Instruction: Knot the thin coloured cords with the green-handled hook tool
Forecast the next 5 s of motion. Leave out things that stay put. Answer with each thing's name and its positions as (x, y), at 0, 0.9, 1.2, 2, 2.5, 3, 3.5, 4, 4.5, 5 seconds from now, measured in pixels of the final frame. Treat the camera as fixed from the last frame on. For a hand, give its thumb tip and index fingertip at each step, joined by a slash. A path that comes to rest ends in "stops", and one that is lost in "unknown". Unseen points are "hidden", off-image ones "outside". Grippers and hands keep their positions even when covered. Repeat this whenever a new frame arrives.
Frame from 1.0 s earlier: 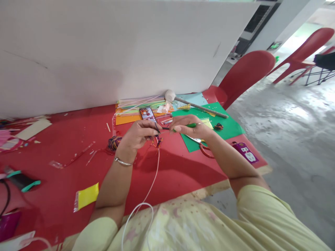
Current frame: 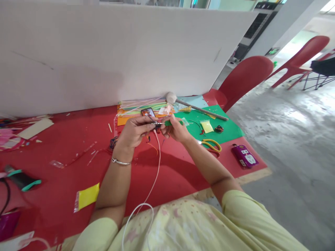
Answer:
green-handled hook tool: (172, 123) (175, 124) (172, 123) (172, 123) (175, 125) (188, 129) (189, 134) (191, 136) (189, 136) (188, 139)
knotted bunch of thin coloured cords: (158, 128) (161, 128) (159, 127) (159, 127) (159, 128) (158, 134) (159, 135) (162, 134) (159, 137) (158, 138)
left hand: (157, 127)/(156, 120) (161, 127)/(160, 118) (161, 124)/(159, 117) (160, 125)/(158, 117) (156, 126)/(158, 119) (156, 132)/(160, 127) (155, 134)/(161, 129) (164, 135)/(165, 127) (161, 136)/(164, 130) (159, 135)/(163, 131)
right hand: (170, 115)/(162, 128) (172, 115)/(165, 127) (173, 111)/(164, 125) (176, 113)/(163, 124) (179, 117)/(165, 126) (174, 131)/(169, 134) (174, 139)/(168, 135) (175, 139)/(170, 135) (175, 141)/(171, 136) (174, 142)/(170, 137)

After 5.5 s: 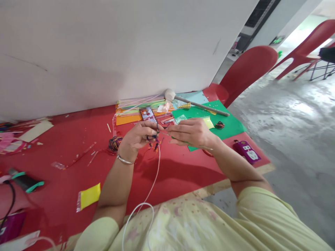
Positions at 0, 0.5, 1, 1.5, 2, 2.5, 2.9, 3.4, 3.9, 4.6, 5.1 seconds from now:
green-handled hook tool: (187, 144) (185, 141) (182, 142) (183, 141) (188, 126) (173, 126) (170, 123) (170, 120) (174, 116) (167, 114) (167, 114)
knotted bunch of thin coloured cords: (156, 137) (157, 134) (160, 134) (158, 132) (162, 133) (158, 128) (155, 126) (156, 125) (157, 120) stops
left hand: (156, 134)/(160, 130) (158, 132)/(160, 126) (162, 131)/(165, 123) (158, 129)/(162, 123) (162, 129)/(163, 124) (158, 125)/(157, 123) (153, 120)/(154, 121) (155, 120)/(154, 116) (156, 120)/(154, 111) (151, 120)/(151, 113) (153, 121)/(152, 113)
right hand: (171, 143)/(168, 137) (169, 139)/(166, 134) (167, 138)/(164, 132) (169, 138)/(167, 131) (177, 122)/(170, 131) (164, 117)/(159, 128) (157, 129)/(158, 112) (162, 111)/(161, 126) (171, 107)/(162, 119) (167, 102)/(165, 118) (167, 102)/(166, 119)

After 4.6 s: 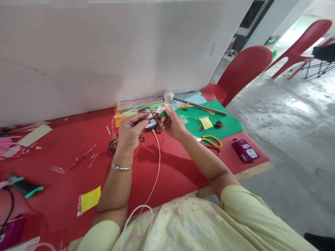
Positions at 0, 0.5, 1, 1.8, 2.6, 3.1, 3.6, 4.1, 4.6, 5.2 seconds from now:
green-handled hook tool: (165, 115) (165, 115) (166, 116) (167, 116) (167, 117) (167, 117) (169, 118) (169, 119) (172, 118) (175, 121)
right hand: (165, 103)/(163, 119) (165, 103)/(164, 120) (166, 104)/(165, 121) (166, 107)/(166, 121) (166, 105)/(166, 120) (165, 107)/(165, 121) (163, 110)/(165, 120) (163, 111)/(166, 121) (163, 116)/(165, 126) (163, 117)/(164, 129)

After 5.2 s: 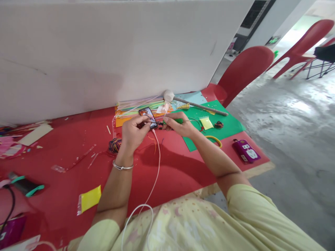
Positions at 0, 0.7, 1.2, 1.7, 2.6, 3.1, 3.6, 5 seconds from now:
green-handled hook tool: (175, 121) (165, 134) (177, 131) (167, 127) (167, 125) (166, 127) (168, 129) (167, 123)
knotted bunch of thin coloured cords: (158, 125) (154, 124) (158, 128) (159, 132) (153, 123) stops
left hand: (150, 123)/(152, 120) (151, 125)/(151, 118) (152, 130)/(152, 126) (155, 131)/(155, 127) (151, 119)/(148, 112) (153, 120)/(149, 113) (148, 126)/(150, 118) (155, 122)/(154, 115)
right hand: (163, 117)/(164, 128) (154, 136)/(155, 129) (167, 133)/(161, 133) (167, 119)/(163, 133) (161, 117)/(156, 128) (159, 122)/(157, 128) (163, 131)/(156, 128) (166, 114)/(158, 126)

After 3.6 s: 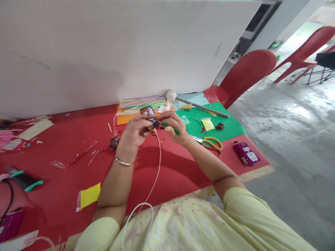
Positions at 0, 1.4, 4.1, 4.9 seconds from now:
green-handled hook tool: (171, 128) (170, 122) (174, 124) (174, 122)
left hand: (152, 124)/(154, 117) (158, 121)/(158, 114) (155, 117)/(152, 117) (155, 116)/(155, 118)
right hand: (166, 130)/(159, 127) (169, 114)/(161, 125) (170, 121)/(160, 126) (174, 118)/(159, 122)

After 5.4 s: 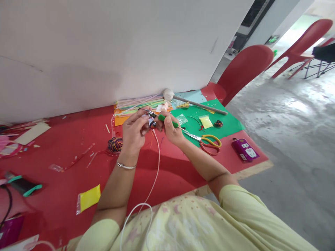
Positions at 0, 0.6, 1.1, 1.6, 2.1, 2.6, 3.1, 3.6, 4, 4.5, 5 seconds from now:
green-handled hook tool: (169, 121) (169, 121) (172, 122) (172, 123) (171, 124) (170, 129) (171, 131) (171, 127) (171, 123) (170, 127) (169, 125)
right hand: (166, 117)/(157, 124) (167, 118)/(156, 123) (168, 124)/(159, 122) (168, 122)/(158, 124) (167, 122)/(157, 124) (160, 133)/(156, 124) (161, 132)/(157, 122) (164, 127)/(156, 124) (169, 120)/(155, 121) (166, 121)/(157, 123) (166, 117)/(156, 123)

